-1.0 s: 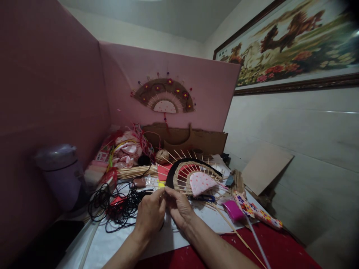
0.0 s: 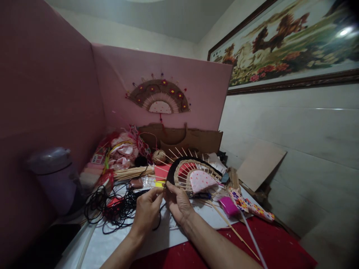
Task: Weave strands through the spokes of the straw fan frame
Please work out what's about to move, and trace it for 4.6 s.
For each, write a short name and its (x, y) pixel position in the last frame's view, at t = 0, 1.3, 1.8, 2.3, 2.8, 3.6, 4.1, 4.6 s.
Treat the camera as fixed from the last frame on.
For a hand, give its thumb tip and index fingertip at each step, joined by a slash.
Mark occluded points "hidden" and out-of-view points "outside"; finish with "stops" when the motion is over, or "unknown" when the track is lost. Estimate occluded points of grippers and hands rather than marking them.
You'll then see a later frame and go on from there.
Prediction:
left hand: (164, 192)/(168, 190) (152, 185)/(148, 191) (150, 179)/(148, 187) (169, 200)/(170, 203) (170, 201)/(171, 204) (162, 188)/(164, 190) (159, 176)/(160, 177) (155, 174)/(155, 175)

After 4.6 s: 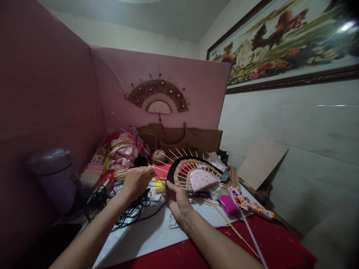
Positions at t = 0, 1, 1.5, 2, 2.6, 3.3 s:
long tangled black cord: (121, 206) (116, 206) (116, 205) (115, 206) (113, 206) (117, 207)
left hand: (154, 173)/(154, 175) (155, 185)/(158, 186) (159, 185)/(161, 186) unknown

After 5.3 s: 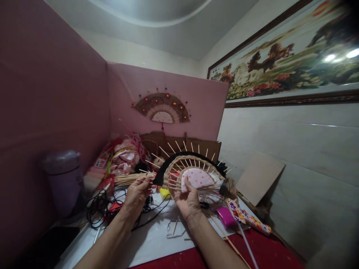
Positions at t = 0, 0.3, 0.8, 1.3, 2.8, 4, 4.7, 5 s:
straw fan frame with black woven band: hidden (190, 166) (191, 166) (189, 167) (183, 170) (182, 170) (178, 171) (177, 172)
long tangled black cord: (114, 208) (113, 209) (112, 209) (114, 211) (122, 216) (117, 213) (122, 216) (122, 216)
left hand: (152, 179)/(152, 177) (152, 176)/(154, 176) (161, 184)/(161, 176) (158, 182)/(159, 181) (143, 175)/(141, 178) (155, 182)/(155, 182) (144, 175)/(143, 176) (140, 174)/(140, 176)

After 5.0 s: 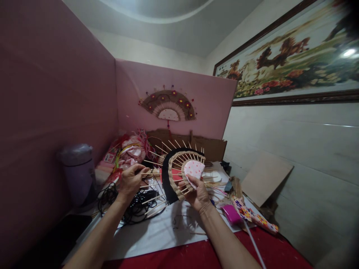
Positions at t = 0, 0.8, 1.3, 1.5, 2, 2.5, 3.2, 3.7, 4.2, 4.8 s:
straw fan frame with black woven band: (183, 168) (182, 169) (181, 170) (180, 170) (177, 173) (177, 174) (178, 174) (172, 178) (177, 175) (179, 175)
left hand: (148, 168)/(147, 170) (146, 167)/(143, 172) (156, 172)/(153, 178) (157, 174)/(155, 178) (142, 167)/(141, 168) (141, 168)/(141, 169) (148, 171)/(145, 174) (142, 169)/(142, 170) (144, 169)/(142, 169) (139, 169)/(137, 169)

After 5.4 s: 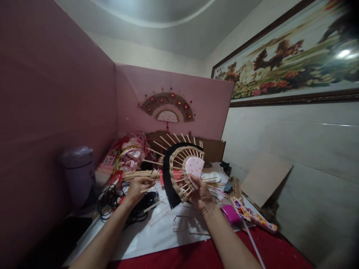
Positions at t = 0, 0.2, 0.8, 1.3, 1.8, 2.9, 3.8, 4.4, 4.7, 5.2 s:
straw fan frame with black woven band: (183, 166) (194, 162) (202, 163) (199, 163) stops
left hand: (157, 183)/(155, 183) (166, 193)/(165, 192) (167, 178)/(168, 181) (166, 177)/(165, 181) (165, 178)/(164, 180) (157, 175)/(157, 176) (155, 173)/(156, 174) (155, 173)/(156, 174) (155, 173)/(157, 174) (159, 175)/(158, 176)
right hand: (190, 175)/(182, 173) (193, 171)/(186, 169) (196, 170)/(194, 168) (194, 171)/(192, 170) (194, 170)/(190, 169) (194, 170)/(191, 168) (193, 171)/(191, 169) stops

